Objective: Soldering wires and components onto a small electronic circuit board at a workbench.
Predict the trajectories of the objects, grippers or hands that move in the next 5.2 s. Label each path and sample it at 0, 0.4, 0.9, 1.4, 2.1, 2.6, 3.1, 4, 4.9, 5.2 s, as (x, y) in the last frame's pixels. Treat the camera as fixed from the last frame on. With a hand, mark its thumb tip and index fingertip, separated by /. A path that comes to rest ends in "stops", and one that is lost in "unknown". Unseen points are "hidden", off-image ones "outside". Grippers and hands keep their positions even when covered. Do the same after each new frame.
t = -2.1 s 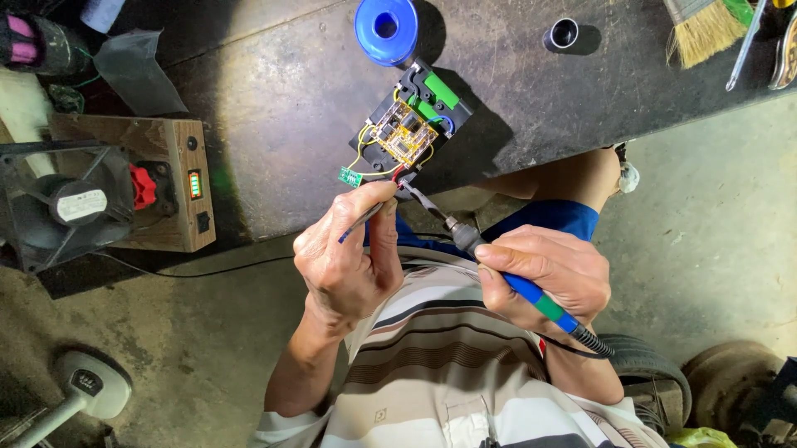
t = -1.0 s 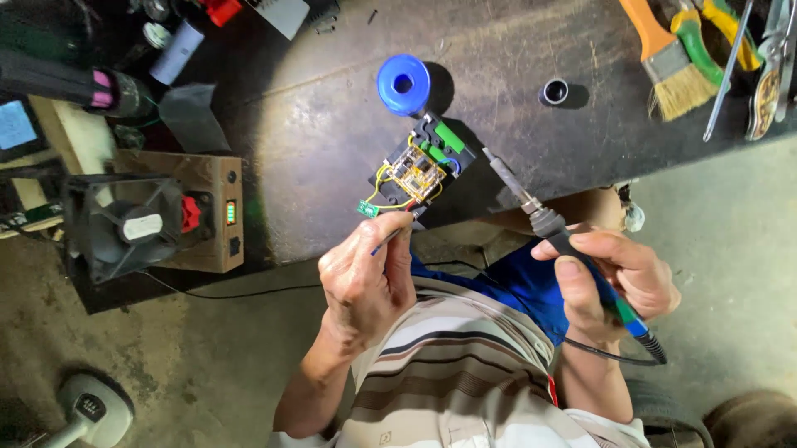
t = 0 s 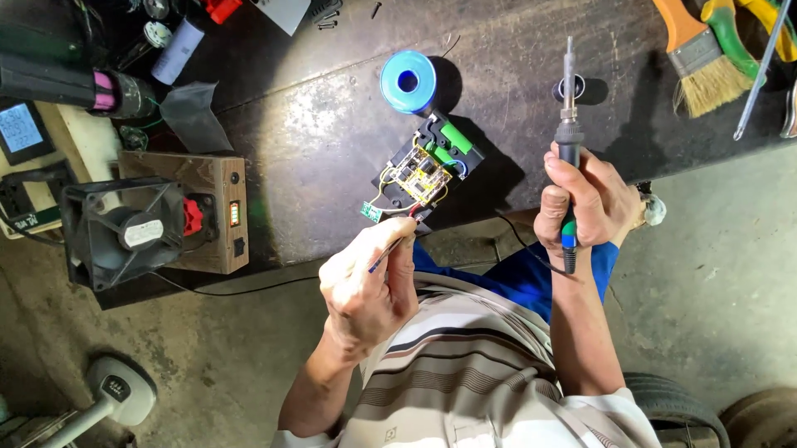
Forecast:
metal tweezers with blue end: (390, 249) (390, 250) (390, 249) (388, 251) (388, 259) outside outside outside outside outside
left hand: (405, 241)/(416, 228) (404, 241)/(417, 227) (405, 241)/(418, 227) (404, 242)/(416, 226) (410, 257)/(407, 230) outside outside outside outside outside

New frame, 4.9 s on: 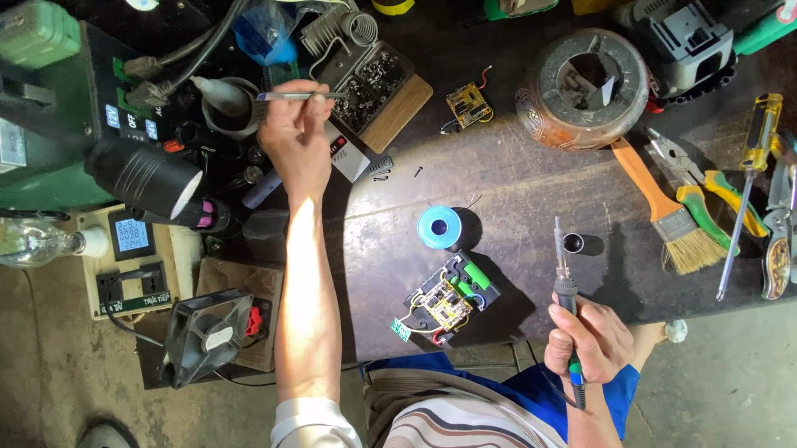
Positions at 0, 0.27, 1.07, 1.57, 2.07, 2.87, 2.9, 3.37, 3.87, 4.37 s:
metal tweezers with blue end: (301, 96) (304, 93) (336, 66) (340, 63) (355, 82) (393, 116) (392, 118) (387, 157) (345, 167) (358, 150)
soldering stand with spring, metal tin and wooden base: (374, 91) (374, 91) (374, 91) (378, 89) (383, 91) (415, 122) (414, 124) (413, 157) stops
left hand: (319, 94)/(317, 87) (323, 95)/(319, 83) (351, 75)/(356, 61) (362, 71)/(363, 58) (369, 85)/(369, 75) (406, 122)/(412, 114) (405, 123)/(412, 116) (400, 163)/(411, 158) (360, 169)/(362, 163) (375, 156)/(381, 161)
right hand: (558, 331)/(557, 309) (558, 332)/(556, 307) (556, 331)/(553, 307) (557, 333)/(553, 307) (560, 334)/(556, 310) (562, 336)/(557, 310) (562, 336)/(557, 310) (566, 340)/(559, 311) (567, 340)/(577, 312) (565, 342)/(575, 312)

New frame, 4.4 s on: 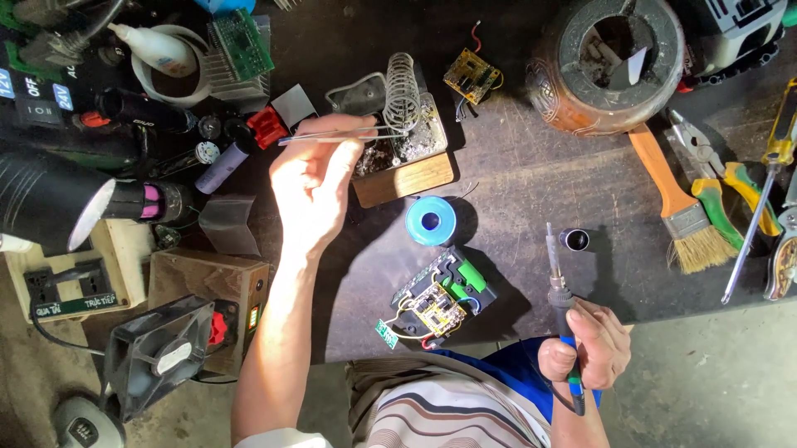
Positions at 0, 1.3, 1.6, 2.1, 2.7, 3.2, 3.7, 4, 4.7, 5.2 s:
metal tweezers with blue end: (334, 136) (348, 146) (346, 145) (350, 148) (350, 148) (352, 148) (358, 147) (359, 147) (348, 150) (357, 147)
left hand: (355, 143)/(362, 149) (363, 154)/(372, 153) (361, 151)/(370, 145) (365, 152)/(375, 148) (363, 154)/(369, 158) (367, 150)/(376, 144) (373, 151)/(383, 147) (374, 149)/(384, 147) (365, 152)/(369, 148) (374, 150)/(383, 143)

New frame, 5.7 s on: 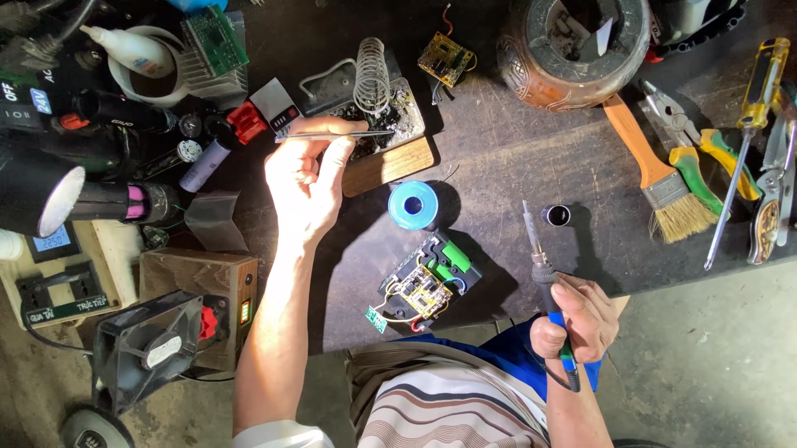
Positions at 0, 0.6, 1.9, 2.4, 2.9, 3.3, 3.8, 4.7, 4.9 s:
blue and grey soldering iron: (549, 291) (548, 292) (557, 295) (560, 366) (539, 389) (507, 394) (507, 385) stops
metal tweezers with blue end: (333, 136) (331, 133) hidden (377, 399) (387, 398) (390, 406) (390, 409) (385, 402) (386, 401)
left hand: (347, 136)/(355, 137) (348, 137)/(357, 132) (339, 245)/(344, 246) (392, 387)/(397, 383) (400, 389)/(405, 382) (406, 390)/(408, 385) (406, 391)/(411, 385) (401, 390)/(402, 381) (402, 389)/(406, 381)
right hand: (555, 329)/(560, 290) (555, 329)/(559, 289) (567, 341)/(563, 286) (590, 410)/(570, 368) (543, 432)/(538, 393) (504, 408)/(502, 396) (508, 398)/(506, 386) stops

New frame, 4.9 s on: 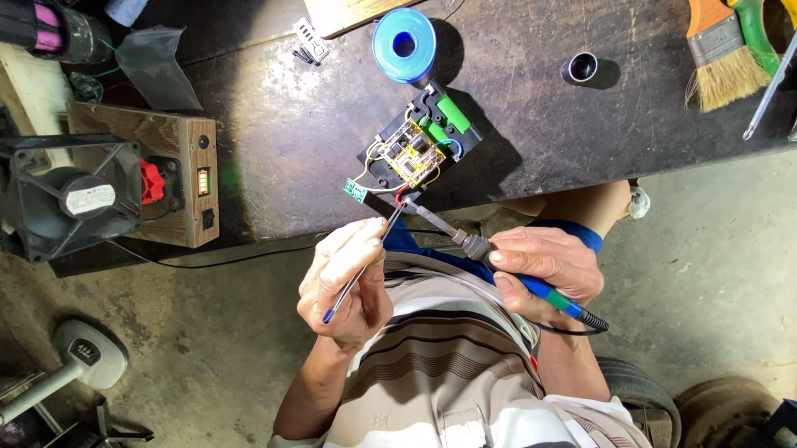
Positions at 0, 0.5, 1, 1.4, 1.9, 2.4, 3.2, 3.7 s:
metal tweezers with blue end: (362, 265) (366, 264) (367, 264) (373, 263) (375, 262) (373, 261) (371, 252) (374, 253)
left hand: (381, 254)/(385, 244) (382, 251)/(393, 242) (383, 250)/(393, 242) (389, 246)/(399, 238) (389, 246)/(402, 237) (389, 244)/(400, 238) (386, 239)/(400, 230) (388, 245)/(394, 233)

